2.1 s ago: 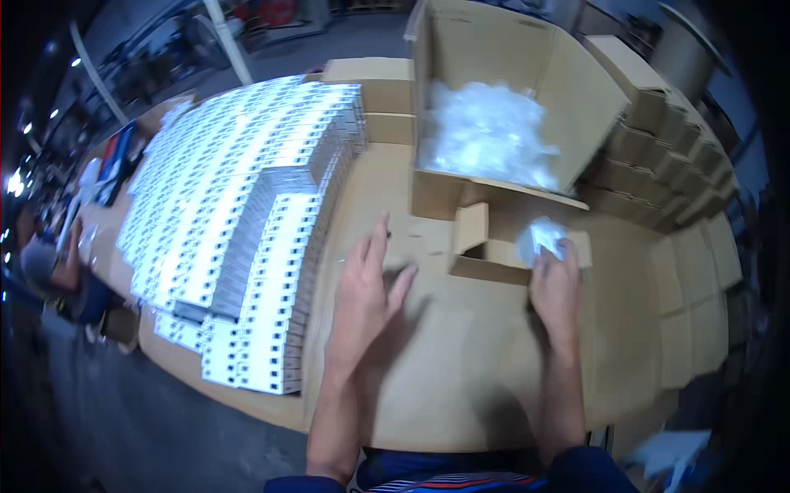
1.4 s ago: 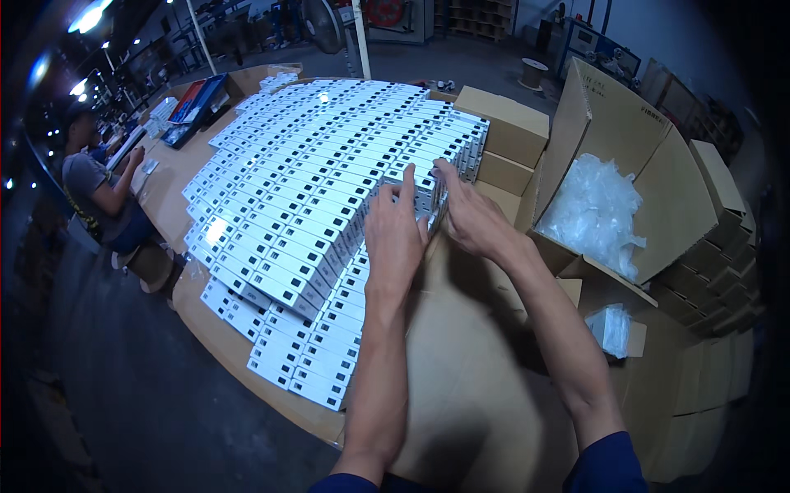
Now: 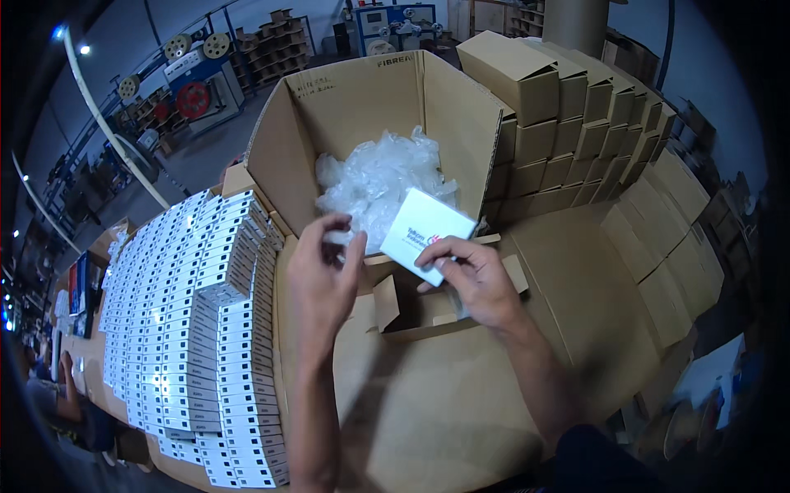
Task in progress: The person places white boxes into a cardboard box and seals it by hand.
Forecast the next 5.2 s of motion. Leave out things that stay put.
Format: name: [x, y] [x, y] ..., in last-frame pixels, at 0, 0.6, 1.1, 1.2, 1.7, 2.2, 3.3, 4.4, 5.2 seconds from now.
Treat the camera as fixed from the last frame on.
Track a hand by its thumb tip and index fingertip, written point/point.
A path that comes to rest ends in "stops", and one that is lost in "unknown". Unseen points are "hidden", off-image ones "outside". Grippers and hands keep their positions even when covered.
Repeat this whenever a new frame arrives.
white square box with logo: [427, 234] [425, 146] [441, 211] [433, 268] [471, 383] [474, 391] [494, 385] [443, 423] [441, 393]
clear plastic bag: hidden [388, 155] [373, 237] [394, 300] [440, 419] [446, 422] [436, 405] [440, 427] [448, 425]
left hand: [365, 239]/[349, 223] [367, 159]/[362, 156] [342, 247]/[342, 238] [363, 306]/[363, 294] [389, 407]/[405, 411] [445, 416]/[440, 401] [434, 427]/[421, 409] [439, 435]/[430, 416] [411, 414]/[425, 403]
right hand: [437, 259]/[421, 259] [415, 177]/[424, 163] [415, 263]/[431, 228] [420, 321]/[432, 294] [469, 409]/[461, 408] [464, 417]/[471, 412] [476, 415]/[475, 408] [456, 422]/[448, 423] [449, 370]/[462, 360]

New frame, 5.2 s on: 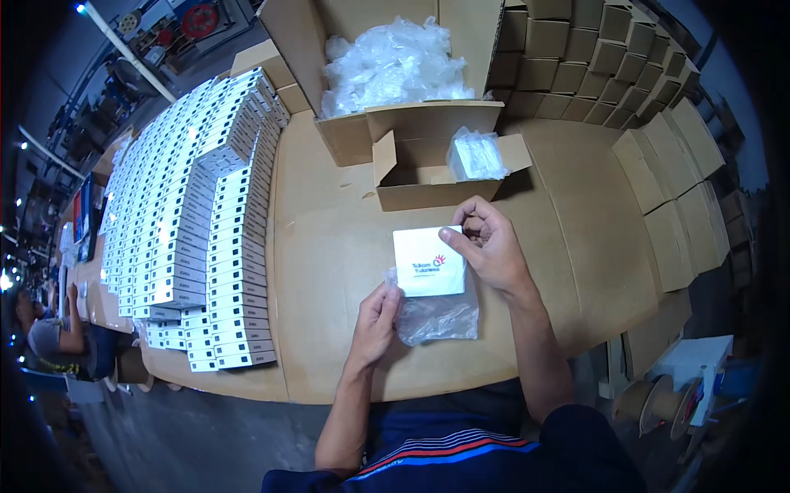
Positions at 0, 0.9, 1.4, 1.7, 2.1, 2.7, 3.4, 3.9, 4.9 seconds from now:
white square box with logo: [428, 261] [428, 278] [429, 275] [429, 282] [431, 285] [433, 287] [469, 147] [460, 155] [450, 162]
clear plastic bag: [434, 308] [427, 277] [426, 273] [426, 280] [431, 280] [430, 290] [468, 145] [460, 153] [450, 160]
left hand: [397, 289]/[412, 282] [384, 270]/[394, 239] [414, 279]/[407, 249] [397, 268]/[411, 267] [395, 268]/[411, 270] [426, 297]/[424, 280] [399, 236]/[384, 187] [404, 235]/[384, 189] [234, 160]/[199, 137]
right hand: [439, 236]/[453, 228] [466, 268]/[461, 257] [441, 286]/[445, 258] [458, 276]/[447, 269] [447, 302]/[439, 281] [453, 296]/[450, 271] [482, 177]/[492, 164] [464, 171]/[471, 162] [278, 156]/[256, 130]

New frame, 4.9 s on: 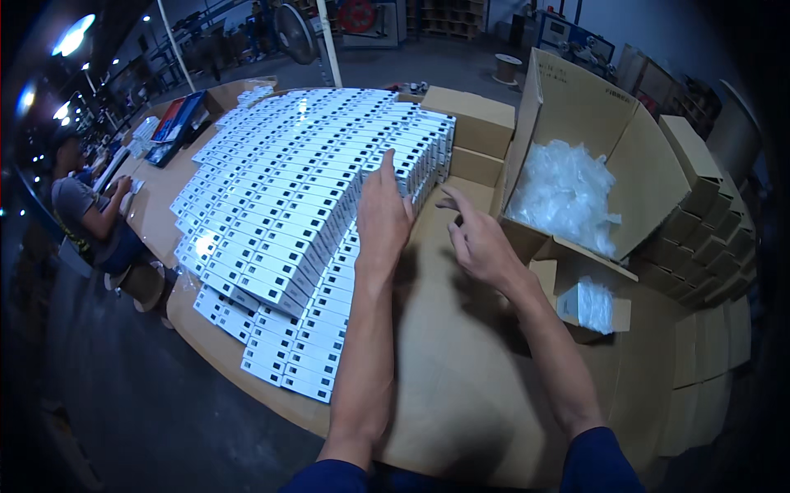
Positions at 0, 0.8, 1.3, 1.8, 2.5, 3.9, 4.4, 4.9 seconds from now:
white square box with logo: hidden [408, 196] [570, 261] [636, 190] [610, 186] [610, 318] [559, 381] [562, 384]
clear plastic bag: hidden hidden hidden [590, 175] [580, 141] [563, 355] [533, 398] [535, 410]
left hand: [404, 197]/[385, 153] [386, 206]/[392, 185] [545, 274]/[548, 247] [583, 174]/[589, 169] [574, 113]/[570, 107] [557, 338]/[559, 320] [507, 362]/[508, 374] [545, 400]/[560, 394]
right hand: [456, 225]/[448, 188] [443, 195]/[430, 152] [572, 271]/[560, 267] [612, 208]/[619, 193] [593, 189]/[599, 188] [590, 341]/[588, 333] [548, 404]/[539, 394] [541, 404]/[542, 395]

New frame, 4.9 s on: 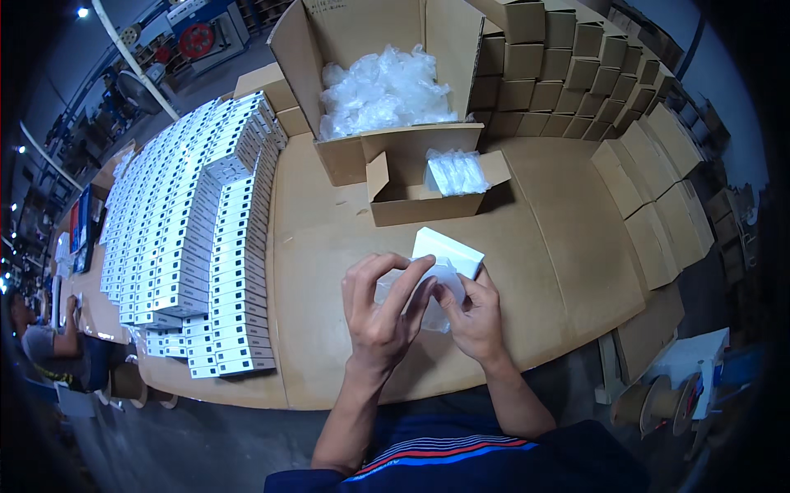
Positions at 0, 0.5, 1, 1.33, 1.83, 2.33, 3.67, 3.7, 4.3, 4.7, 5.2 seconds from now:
white square box with logo: [447, 260] [446, 272] [464, 294] [457, 286] [488, 245] [427, 242] [404, 268] [405, 270] [405, 287] [418, 281] [415, 292]
clear plastic bag: [422, 296] [427, 297] [417, 295] [411, 283] [417, 300] [415, 303] [408, 299] [409, 299] [403, 284] [411, 279] [412, 291]
left hand: [420, 280]/[421, 267] [412, 280]/[412, 270] [374, 253]/[359, 238] [427, 305]/[404, 276] [420, 319]/[396, 295] [418, 312]/[397, 294] [363, 287]/[384, 274] [364, 287]/[386, 274] [363, 280]/[387, 265] [359, 279]/[384, 269] [399, 284]/[409, 281]
right hand: [432, 288]/[434, 280] [434, 298]/[441, 289] [444, 318]/[454, 314] [435, 310]/[448, 302] [498, 256]/[522, 229] [449, 241]/[469, 230] [434, 282]/[436, 272] [436, 281]/[438, 272] [443, 283]/[442, 278] [441, 289]/[440, 258] [426, 300]/[423, 285]

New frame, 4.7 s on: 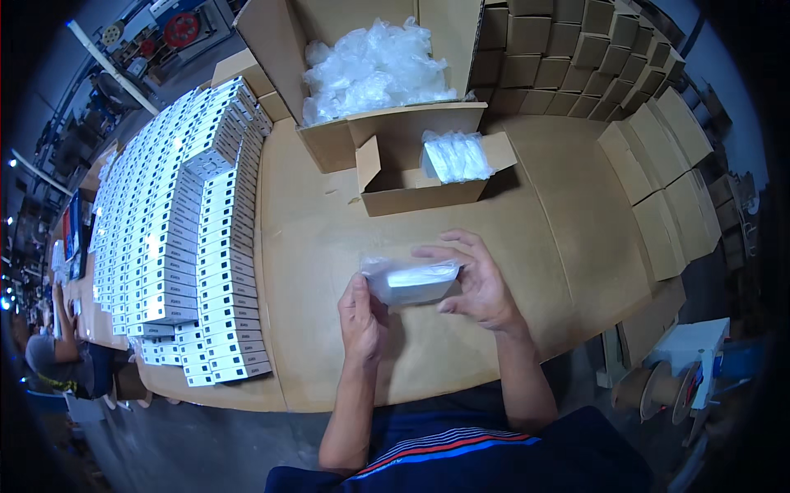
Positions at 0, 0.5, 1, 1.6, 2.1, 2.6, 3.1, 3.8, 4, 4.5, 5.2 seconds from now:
white square box with logo: [417, 282] [415, 291] [411, 287] [421, 291] [424, 252] [438, 148] [434, 161] [424, 163] stops
clear plastic bag: [410, 280] [411, 290] [406, 284] [419, 294] [420, 252] [436, 144] [433, 157] [422, 163] stops
white square box with logo: hidden hidden hidden hidden hidden hidden hidden hidden hidden [214, 162] [294, 146]
left hand: [354, 278]/[380, 264] [397, 283]/[408, 278] [379, 279]/[396, 279] [414, 303]/[402, 272] [413, 272]/[401, 234] [430, 213]/[420, 183] [426, 230]/[424, 205] [290, 196]/[280, 174] [217, 171]/[198, 155] [211, 175]/[205, 154] [301, 195]/[284, 162]
right hand: [443, 291]/[442, 257] [426, 299]/[423, 283] [435, 307]/[430, 292] [434, 303]/[431, 280] [461, 264]/[461, 251] [458, 181]/[467, 170] [433, 180]/[442, 171] [416, 155]/[415, 142] [282, 156]/[262, 130] [243, 144]/[220, 125] [299, 133]/[284, 129]

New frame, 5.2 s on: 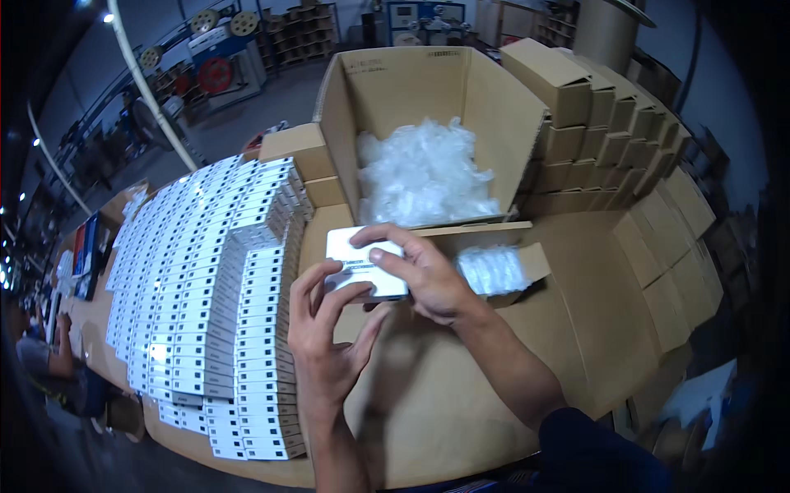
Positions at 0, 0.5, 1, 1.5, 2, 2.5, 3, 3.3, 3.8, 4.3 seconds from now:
white square box with logo: [365, 264] [513, 174] [485, 134] [470, 151] [498, 224] [507, 337] [482, 363] [492, 359] [499, 364] [511, 352]
clear plastic bag: hidden [450, 173] [434, 142] [423, 151] [445, 233] [445, 370] [439, 376] [464, 373] [463, 380] [461, 349]
left hand: [369, 310]/[360, 282] [451, 181]/[454, 164] [414, 143]/[410, 138] [391, 118]/[380, 118] [415, 212]/[427, 225] [392, 354]/[422, 357] [384, 366]/[400, 357] [464, 373]/[458, 356] [441, 341]/[437, 343] [463, 380]/[450, 363]
right hand: [371, 251]/[352, 241] [517, 184]/[499, 176] [442, 160]/[469, 118] [451, 147]/[460, 164] [490, 232]/[481, 243] [512, 362]/[491, 349] [463, 389]/[462, 381] [469, 392]/[478, 382] [485, 391]/[492, 387] [495, 376]/[494, 376]

